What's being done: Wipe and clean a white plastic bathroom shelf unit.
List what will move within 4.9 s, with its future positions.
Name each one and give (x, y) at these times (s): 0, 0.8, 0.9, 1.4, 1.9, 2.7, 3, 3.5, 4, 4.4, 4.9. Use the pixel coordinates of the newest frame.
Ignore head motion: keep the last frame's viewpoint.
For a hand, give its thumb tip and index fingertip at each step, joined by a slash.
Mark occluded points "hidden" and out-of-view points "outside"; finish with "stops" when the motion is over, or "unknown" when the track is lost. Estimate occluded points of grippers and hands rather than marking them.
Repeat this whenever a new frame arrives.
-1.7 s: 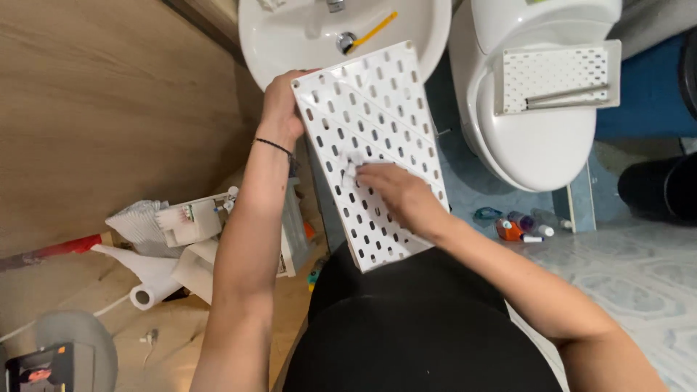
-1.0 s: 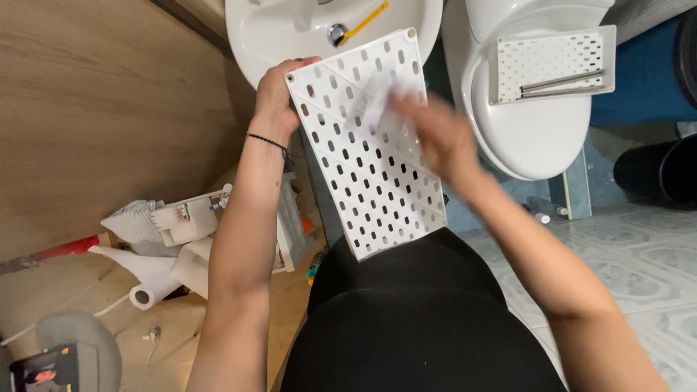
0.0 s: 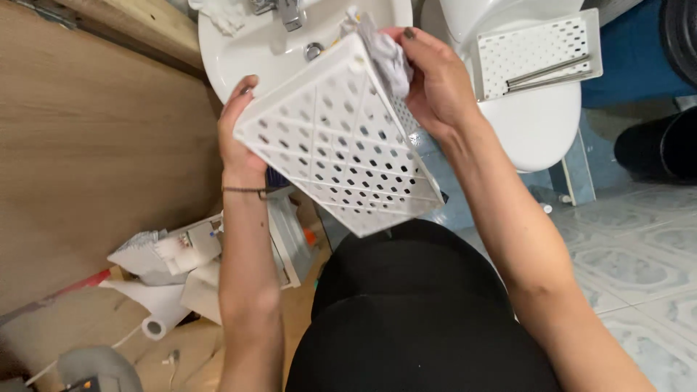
large white perforated shelf tray: (340, 142) (294, 143) (310, 149) (321, 127) (331, 175) (326, 164) (331, 171) (335, 179) (337, 176) (339, 182) (336, 194)
crumpled white wipe: (387, 60) (442, 172) (450, 182) (359, 229) (242, 97) (319, 237) (282, 133) (258, 107) (313, 62) (243, 68) (275, 89)
left hand: (246, 96)/(252, 82) (101, 117)/(120, 96) (133, 113)/(120, 93) (250, 97)/(188, 86) (250, 118)/(204, 76) (213, 101)/(222, 84) (220, 98)/(230, 81) (233, 101)/(233, 87) (241, 93)/(239, 82) (232, 103)/(236, 90) (235, 119)/(240, 106)
right hand: (402, 42)/(381, 37) (458, 177)/(448, 162) (458, 175)/(452, 163) (382, 228)/(372, 217) (269, 100)/(263, 83) (335, 244)/(311, 234) (312, 152)/(301, 138) (273, 124)/(253, 103) (332, 107)/(311, 61) (278, 109)/(241, 71) (285, 90)/(289, 79)

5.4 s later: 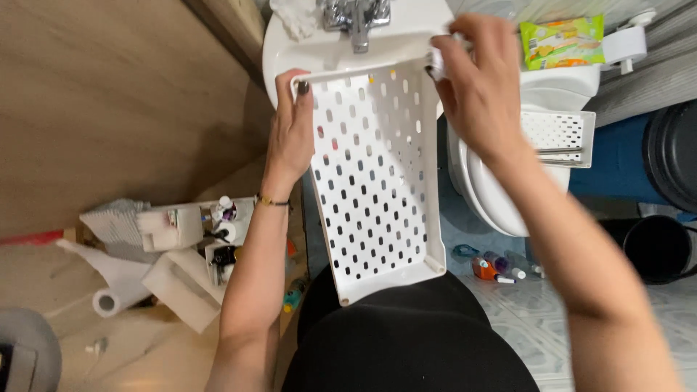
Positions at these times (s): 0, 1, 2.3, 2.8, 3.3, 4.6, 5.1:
large white perforated shelf tray: (372, 180) (372, 178) (375, 174) (379, 173) (377, 165) (391, 172) (383, 170)
crumpled white wipe: (437, 60) (377, 100) (302, 109) (345, 270) (356, 226) (378, 112) (384, 191)
left hand: (304, 87)/(306, 80) (295, 85)/(301, 75) (280, 102)/(300, 88) (306, 85)/(311, 70) (323, 77)/(319, 63) (330, 82)/(329, 84) (325, 71)/(321, 58)
right hand: (435, 91)/(429, 64) (396, 130)/(378, 108) (311, 149)/(296, 129) (371, 276)/(364, 271) (371, 239)/(351, 224) (401, 136)/(385, 124) (410, 203)/(385, 195)

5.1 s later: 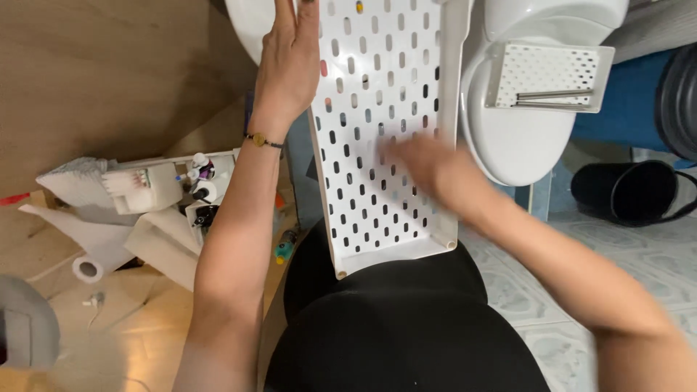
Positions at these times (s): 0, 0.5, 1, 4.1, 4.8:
large white perforated shelf tray: (383, 125) (388, 126) (379, 118) (453, 134) (454, 118)
crumpled white wipe: (386, 150) (437, 33) (423, 189) hidden hidden
left hand: outside (307, 15)/outside (291, 12)/outside (382, 76)/(377, 77) (379, 102)/(392, 98)
right hand: (415, 163)/(387, 154) (438, 71)/(434, 58) (449, 201)/(436, 192) (386, 232)/(383, 225) (382, 202)/(383, 190)

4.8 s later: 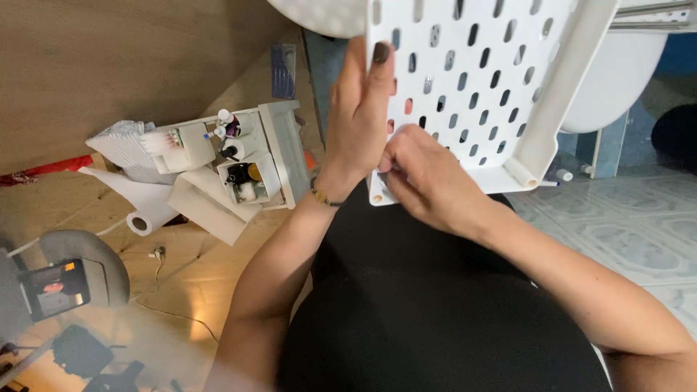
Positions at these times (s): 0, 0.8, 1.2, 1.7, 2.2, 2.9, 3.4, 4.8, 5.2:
large white perforated shelf tray: (474, 71) (492, 56) (480, 50) (513, 100) (503, 117) (485, 106) (478, 106) (469, 27) outside
crumpled white wipe: hidden hidden (411, 157) (411, 174) (384, 213) (376, 212) (377, 201) hidden hidden
left hand: (377, 56)/(399, 49) (395, 42)/(397, 50) (398, 37)/(394, 48) (455, 46)/(448, 48) (451, 61)/(435, 73) (422, 54)/(421, 49) (416, 52)/(403, 70) outside/(390, 14) outside/(386, 1)
right hand: (390, 175)/(390, 162) (428, 181)/(418, 167) (421, 166)/(415, 150) (426, 182)/(419, 170) (388, 212)/(383, 201) (378, 204)/(374, 201) (383, 205)/(375, 196) unknown

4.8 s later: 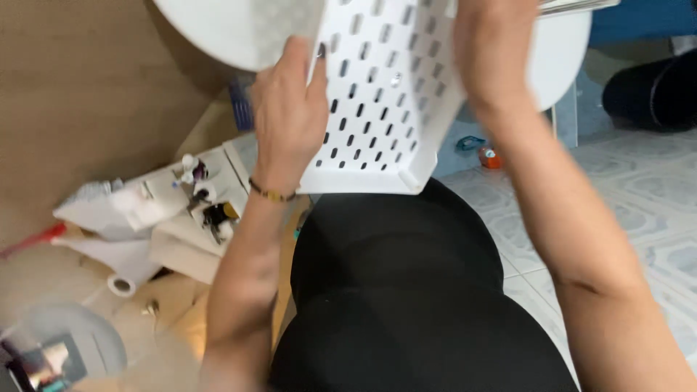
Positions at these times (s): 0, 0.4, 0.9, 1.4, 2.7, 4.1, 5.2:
large white perforated shelf tray: (381, 65) (379, 5) outside outside (301, 15) (563, 74) (599, 58)
crumpled white wipe: hidden hidden (418, 94) (386, 102) hidden hidden (613, 54)
left hand: (317, 51)/(310, 67) (309, 49)/(301, 59) (318, 43)/(308, 32) (331, 43)/(317, 24) (290, 58)/(300, 56) outside/(564, 10) (495, 98)/(505, 80)

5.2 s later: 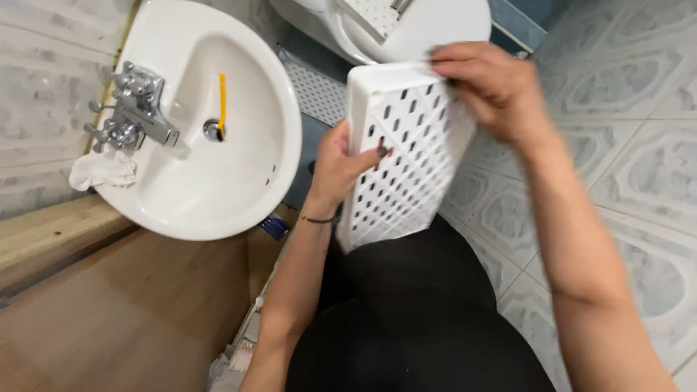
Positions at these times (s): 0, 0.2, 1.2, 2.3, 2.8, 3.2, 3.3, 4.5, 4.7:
large white perforated shelf tray: (401, 152) (414, 154) outside outside stops
crumpled white wipe: (433, 65) (490, 71) hidden hidden hidden hidden hidden (393, 121) (418, 137)
left hand: (387, 151)/(384, 129) (385, 156)/(383, 133) (528, 27)/outside (362, 21)/(354, 23) (374, 6)/(359, 12) (501, 92)/(477, 107) (515, 86)/(490, 105) (403, 131)/(390, 109) (421, 142)/(403, 114)
right hand: (452, 88)/(436, 76) (502, 90)/(487, 76) (463, 81)/(472, 78) outside/(421, 21) (424, 25)/(422, 40) (416, 140)/(424, 143) (416, 139)/(423, 142) (433, 102)/(409, 121) (420, 125)/(406, 128)

